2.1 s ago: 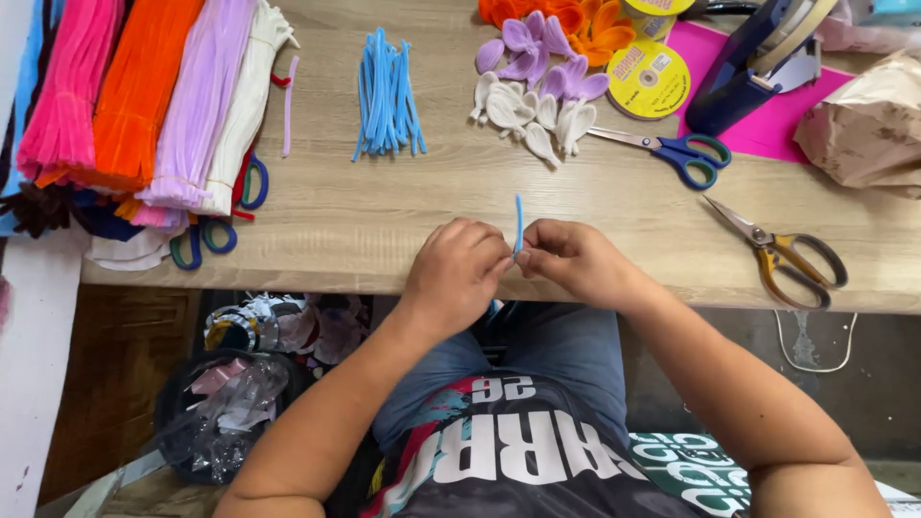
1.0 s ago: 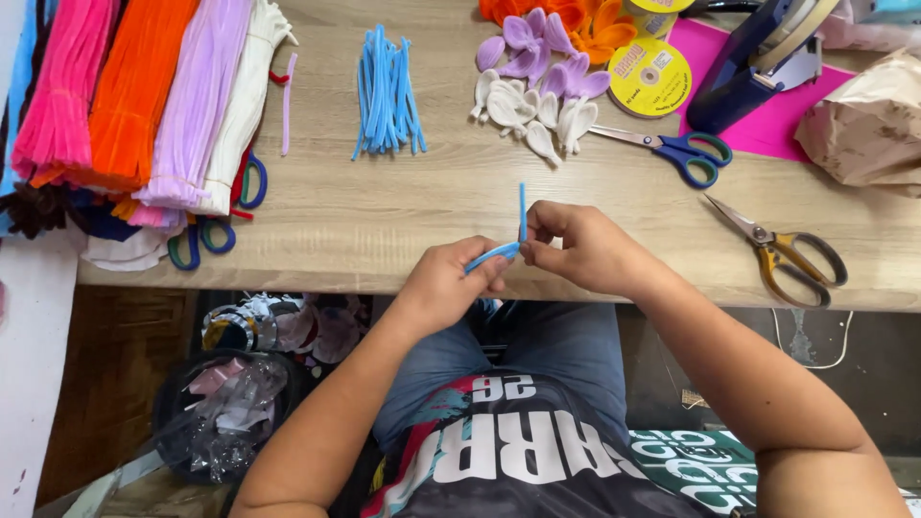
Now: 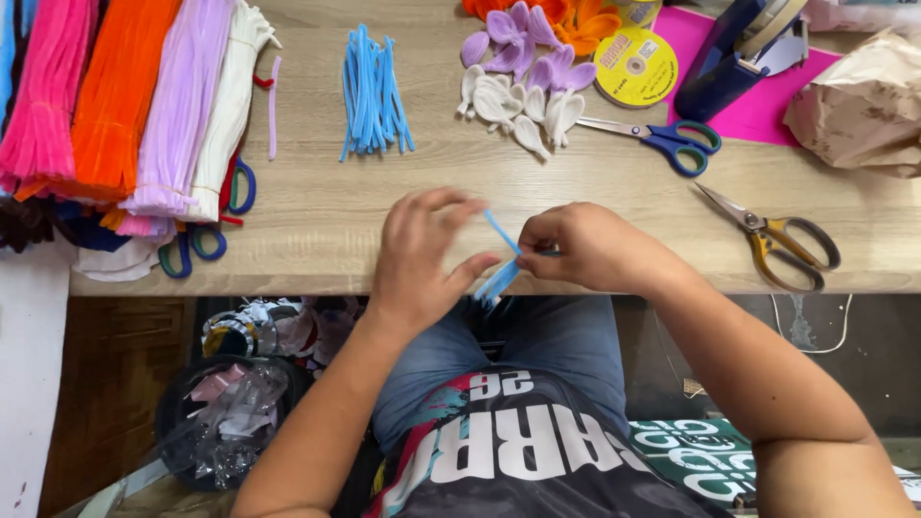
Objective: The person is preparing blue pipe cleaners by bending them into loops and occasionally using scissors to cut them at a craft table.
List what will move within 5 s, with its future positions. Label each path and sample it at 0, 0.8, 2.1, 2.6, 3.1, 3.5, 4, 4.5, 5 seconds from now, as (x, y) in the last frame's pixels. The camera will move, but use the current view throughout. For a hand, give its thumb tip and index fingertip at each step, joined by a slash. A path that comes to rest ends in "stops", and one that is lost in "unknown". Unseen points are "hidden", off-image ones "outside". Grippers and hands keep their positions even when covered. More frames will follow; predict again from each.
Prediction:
blue pipe cleaner petal: (502, 276) (500, 274) (495, 252) (494, 246) (494, 242) stops
left hand: (503, 258)/(487, 203) (500, 263)/(500, 261) (494, 245)/(492, 240) (497, 245)/(499, 234) (501, 234)/(498, 231) (500, 230)/(497, 229) (498, 231)/(496, 229) (497, 227)/(492, 229) (515, 236)/(529, 227)
right hand: (521, 264)/(528, 257) (507, 247)/(510, 244) (507, 256)/(504, 255) (502, 257)/(496, 250) (496, 265)/(496, 261) (488, 263)/(483, 273) (491, 260)/(486, 276) (486, 266)/(484, 276) (489, 270)/(484, 278)

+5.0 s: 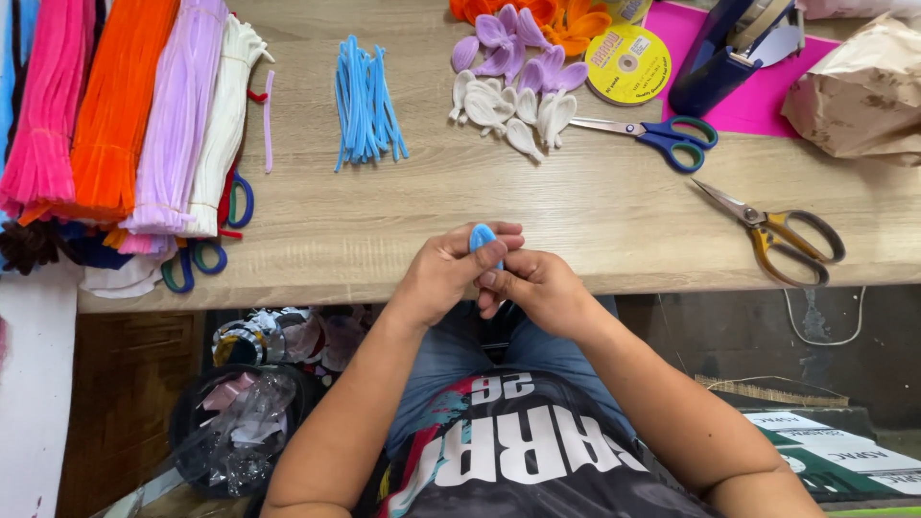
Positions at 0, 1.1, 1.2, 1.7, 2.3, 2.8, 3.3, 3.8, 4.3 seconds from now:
blue pipe cleaner petal: (485, 242) (492, 237) (490, 237) (488, 236) (489, 231) (488, 230) (476, 214) (470, 214) (464, 213)
left hand: (507, 241)/(521, 231) (461, 248)/(514, 236) (467, 253)/(520, 239) (464, 246)/(517, 231) (467, 246)/(519, 226) (471, 248)/(520, 228) (454, 227)/(495, 193) (455, 232)/(492, 193) (445, 230)/(469, 183)
right hand: (484, 275)/(480, 283) (490, 262)/(493, 274) (491, 263)/(494, 275) (497, 255)/(484, 274) (479, 262)/(485, 273) (493, 253)/(483, 261) (479, 251)/(504, 213) (490, 235)/(501, 219) (490, 230)/(492, 219)

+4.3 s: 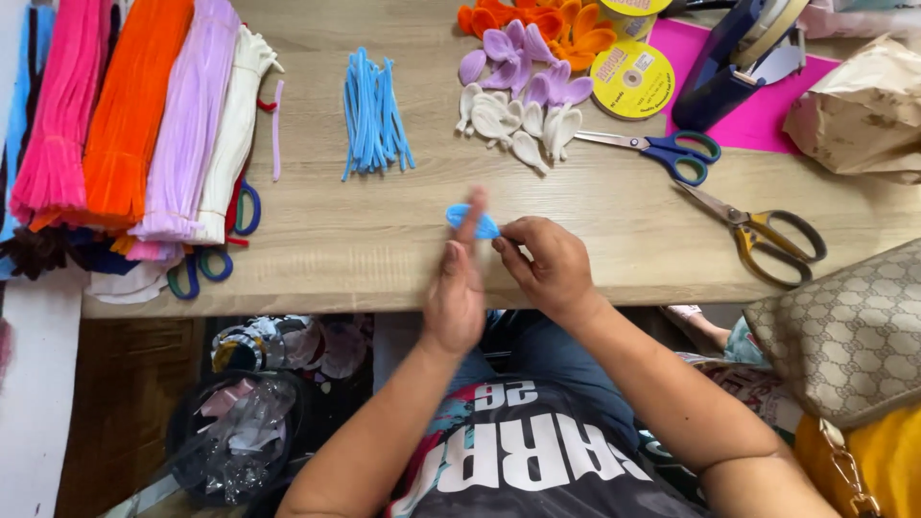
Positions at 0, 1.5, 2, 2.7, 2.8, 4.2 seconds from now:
blue pipe cleaner petal: (473, 223) (475, 262) (468, 271) (479, 253) (479, 248) hidden
left hand: (456, 240)/(480, 194) (470, 261)/(475, 271) (476, 272)/(471, 282) (474, 253)/(472, 260) (473, 249)/(472, 255) (494, 276)/(485, 284)
right hand: (498, 240)/(501, 229) (493, 267)/(497, 264) (475, 267)/(486, 259) (484, 258)/(488, 259) (482, 255)/(486, 256) (499, 268)/(501, 251)

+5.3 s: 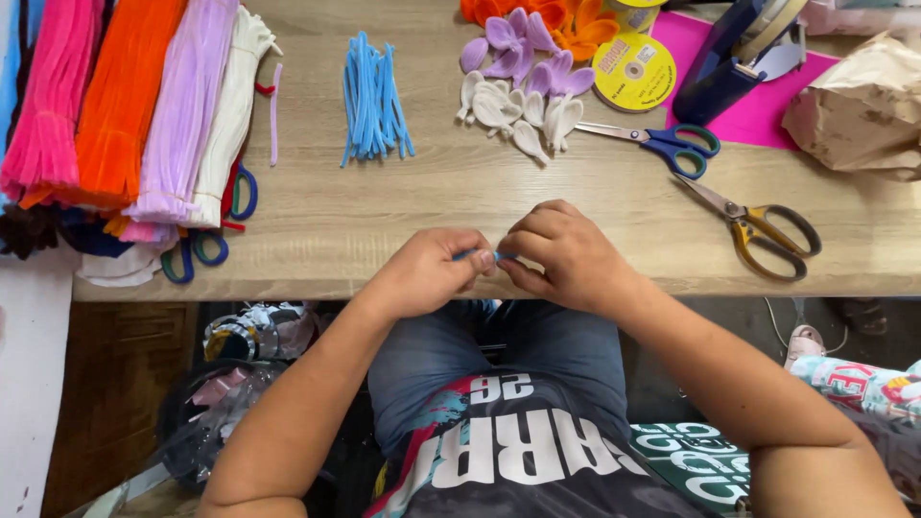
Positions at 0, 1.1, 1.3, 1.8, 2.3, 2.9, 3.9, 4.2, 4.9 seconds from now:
blue pipe cleaner petal: (486, 256) (500, 270) (499, 268) (478, 240) (478, 223) (479, 247) (480, 242) (487, 237) (487, 236)
left hand: (488, 258)/(489, 272) (495, 272)/(486, 270) (496, 270)/(482, 268) (487, 246)/(485, 224) (503, 234)/(510, 213) (490, 234)/(507, 204) (438, 212)/(432, 144) (479, 236)/(473, 226) (477, 238)/(474, 230)
right hand: (499, 263)/(504, 251) (514, 269)/(511, 289) (512, 270)/(514, 289) (500, 257)/(501, 262) (489, 239)/(486, 269) (476, 259)/(471, 283) (487, 256)/(482, 284) (483, 250)/(478, 266) (485, 242)/(487, 245)

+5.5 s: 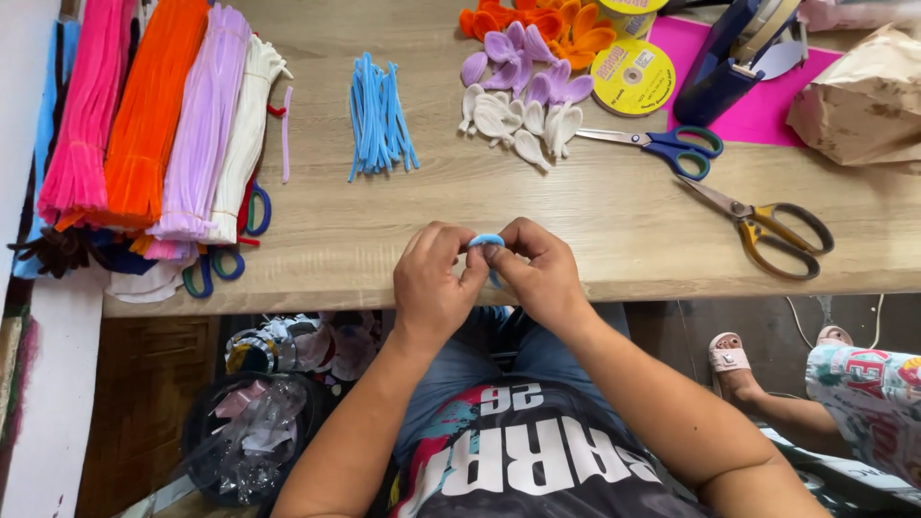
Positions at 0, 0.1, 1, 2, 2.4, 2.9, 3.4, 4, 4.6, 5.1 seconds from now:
blue pipe cleaner petal: (486, 242) (487, 241) (484, 247) (478, 241) (474, 241) (473, 252) (475, 247) (474, 252) (456, 231) (458, 216)
left hand: (476, 244)/(473, 239) (477, 243)/(472, 238) (479, 248)/(480, 242) (468, 230)/(473, 214) (461, 227)/(462, 219) (478, 262)/(483, 233) (467, 266)/(467, 219) (464, 245)/(471, 238) (465, 243)/(468, 242) (468, 227)/(469, 232)
right hand: (491, 250)/(492, 250) (490, 249)/(490, 249) (490, 252)/(492, 245) (484, 259)/(479, 260) (488, 260)/(488, 262) (490, 263)/(488, 263) (493, 258)/(490, 261) (489, 263)/(490, 269) (474, 249)/(471, 257) (487, 233)/(476, 245)

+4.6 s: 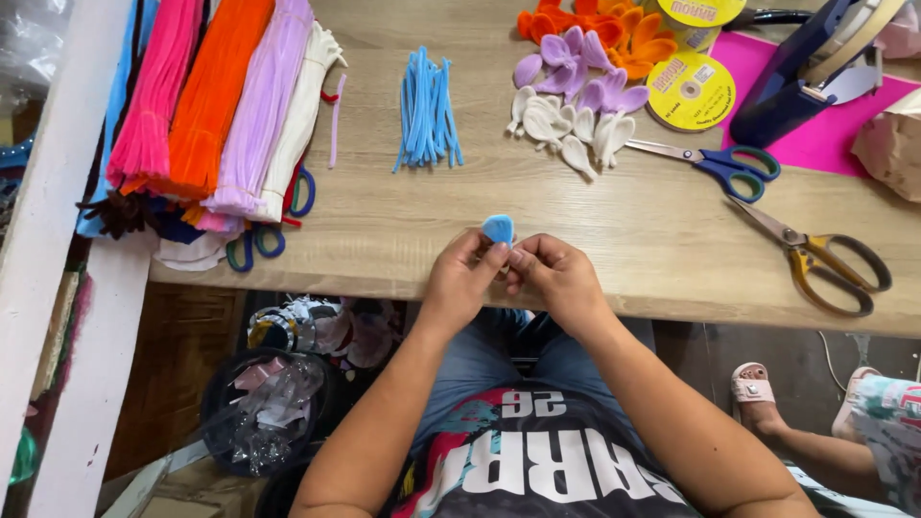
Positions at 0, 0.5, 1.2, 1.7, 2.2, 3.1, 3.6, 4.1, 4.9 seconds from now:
blue pipe cleaner petal: (499, 232) (502, 217) (473, 65) (524, 53) stops
single blue pipe cleaner: hidden hidden hidden hidden (406, 111) (518, 214) (517, 231) (508, 238) (533, 300)
left hand: (505, 244)/(507, 244) (508, 228)/(508, 234) (479, 90)/(467, 71) (409, 77)/(412, 64) (406, 117)/(401, 124) (493, 230)/(489, 222) (473, 243)/(465, 239) (457, 236)/(455, 236) (522, 264)/(526, 252)
right hand: (512, 252)/(508, 259) (527, 237)/(514, 247) (541, 246)/(525, 245) (536, 259)/(522, 259) (525, 263)/(514, 260) (537, 228)/(526, 216) (569, 228)/(558, 217) (572, 228)/(566, 219) (526, 272)/(542, 257)

